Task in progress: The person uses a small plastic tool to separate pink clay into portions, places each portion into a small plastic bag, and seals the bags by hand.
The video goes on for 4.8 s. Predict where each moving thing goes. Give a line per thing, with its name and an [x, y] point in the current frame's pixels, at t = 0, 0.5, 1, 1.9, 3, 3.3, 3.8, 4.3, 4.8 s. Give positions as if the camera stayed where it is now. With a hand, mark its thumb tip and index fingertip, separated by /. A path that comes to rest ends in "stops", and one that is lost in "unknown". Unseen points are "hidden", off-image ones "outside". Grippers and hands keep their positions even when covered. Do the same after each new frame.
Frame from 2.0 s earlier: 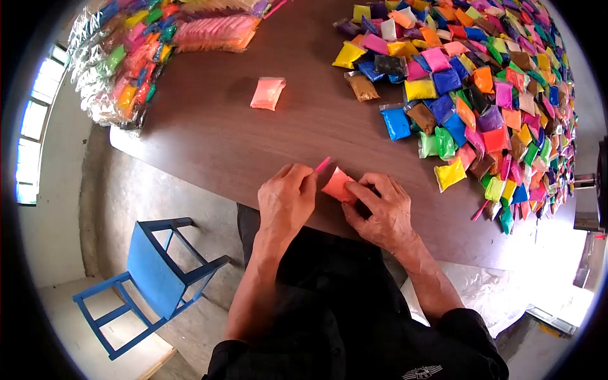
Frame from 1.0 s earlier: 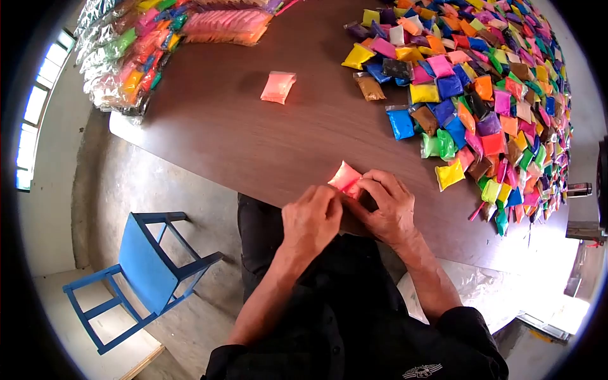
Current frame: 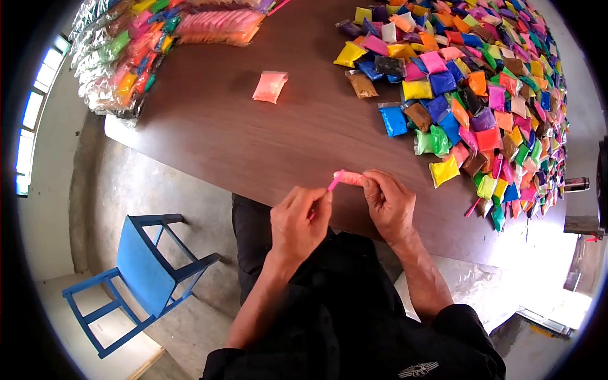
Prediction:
pink plastic clay knife: [329, 190] [345, 186] [352, 183] [326, 178] [301, 158] [292, 156] stops
small bag of pink clay: [351, 179] [349, 182] [347, 180] [347, 180] [347, 177] [351, 174] [351, 172] [300, 106] [294, 96]
left hand: [327, 195]/[323, 194] [341, 190]/[338, 190] [345, 190]/[343, 191] [321, 187]/[318, 190] [295, 166]/[292, 167] [286, 164]/[282, 165] stops
right hand: [363, 180]/[369, 177] [367, 178]/[369, 172] [364, 181]/[368, 176] [366, 180]/[372, 178] [367, 177]/[372, 173] [370, 167]/[369, 159] [359, 184]/[352, 171] [317, 108]/[304, 101] [305, 96]/[295, 92]

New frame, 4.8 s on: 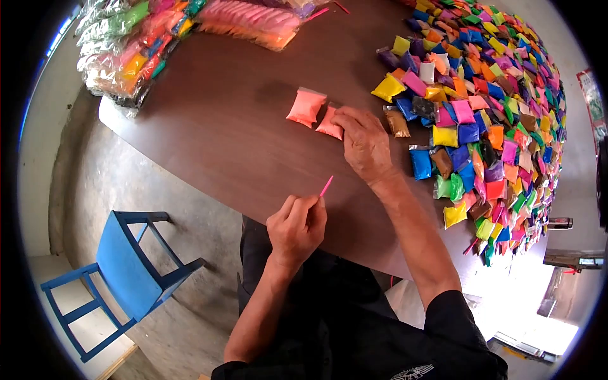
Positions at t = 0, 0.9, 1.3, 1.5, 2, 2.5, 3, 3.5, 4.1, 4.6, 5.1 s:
small bag of pink clay: [478, 103] [478, 103] [478, 103] [478, 103] [479, 102] [500, 105] [395, 204] [378, 202] [375, 198] [378, 194] [385, 190]
left hand: [317, 199]/[314, 202] [320, 199]/[317, 201] [320, 198]/[317, 201] [322, 199]/[319, 202] [316, 198]/[316, 202] [317, 199]/[317, 200] [330, 194]/[330, 184] [373, 204]/[370, 197] [380, 214]/[370, 199] [372, 202]/[374, 189] [383, 203]/[375, 186]
right hand: [344, 127]/[337, 121] [416, 202]/[417, 195] [467, 204]/[472, 199] [476, 162]/[479, 156] [482, 99]/[486, 100] [500, 106]/[505, 100] [399, 210]/[407, 196] [392, 198]/[390, 191] [399, 189]/[392, 184] [393, 199]/[393, 186] [396, 194]/[394, 180]

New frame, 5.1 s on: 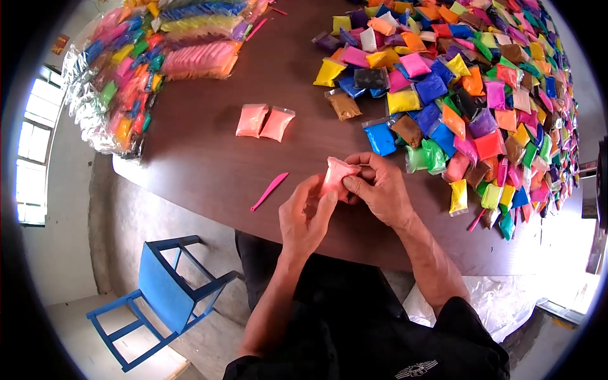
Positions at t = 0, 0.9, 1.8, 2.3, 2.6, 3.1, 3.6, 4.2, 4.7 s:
small bag of pink clay: [337, 178] [334, 203] [332, 185] [332, 180] [328, 179] [331, 181] [331, 189] [336, 197] [337, 200]
left hand: [329, 192]/[321, 176] [318, 191]/[317, 190] [329, 192]/[325, 191] [326, 193]/[322, 195] [323, 193]/[319, 198] [330, 199]/[325, 201] [326, 198]/[322, 201] [326, 193]/[324, 197] [326, 194]/[323, 202]
right hand: [346, 179]/[345, 165] [337, 188]/[336, 184] [337, 188]/[338, 182] [339, 185]/[340, 179] [336, 187]/[339, 178] [339, 185]/[339, 178] [339, 188]/[336, 183] [337, 189]/[334, 188] [337, 187]/[333, 188]

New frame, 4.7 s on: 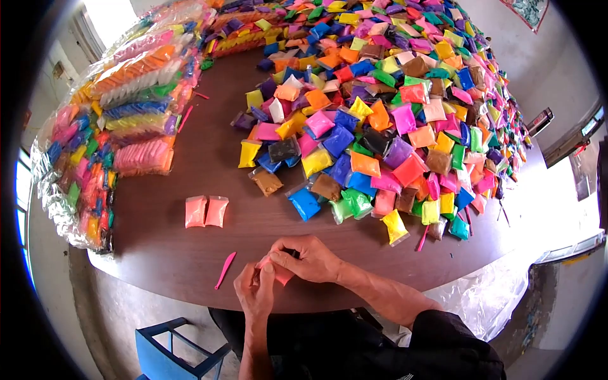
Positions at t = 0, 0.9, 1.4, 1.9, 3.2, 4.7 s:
small bag of pink clay: [276, 267] [262, 258] [258, 256] [265, 260] [270, 266] [262, 262]
left hand: [267, 264]/[268, 270] [262, 262]/[264, 263] [266, 260]/[266, 256] [265, 263]/[267, 259] [266, 263]/[267, 263] [261, 260]/[264, 266]

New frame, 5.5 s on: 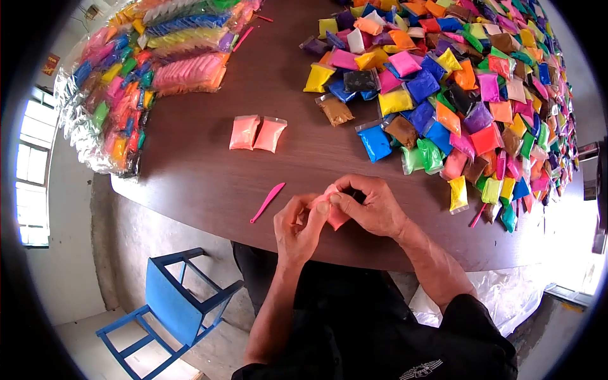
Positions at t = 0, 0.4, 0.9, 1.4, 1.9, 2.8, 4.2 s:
small bag of pink clay: [332, 208] [331, 211] [323, 197] [317, 190] [325, 197] [327, 204] [331, 190]
left hand: [319, 200]/[321, 202] [321, 201]/[320, 204] [325, 203]/[317, 213] [324, 201]/[321, 201] [328, 209]/[325, 204] [321, 207]/[321, 201] [328, 206]/[324, 203]

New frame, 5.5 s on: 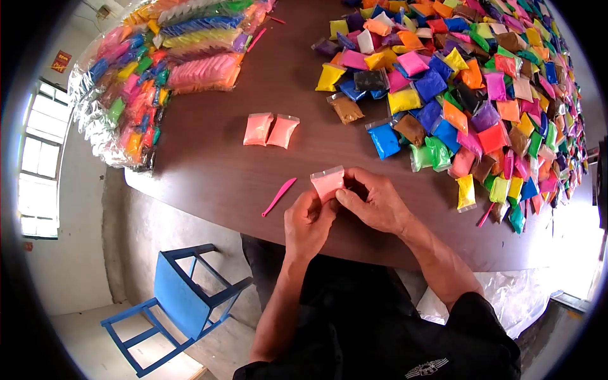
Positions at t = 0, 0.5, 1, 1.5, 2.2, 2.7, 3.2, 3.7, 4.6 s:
small bag of pink clay: [328, 183] [330, 187] [331, 194] [334, 199] [334, 198] [333, 189] [331, 188] [331, 188] [332, 201]

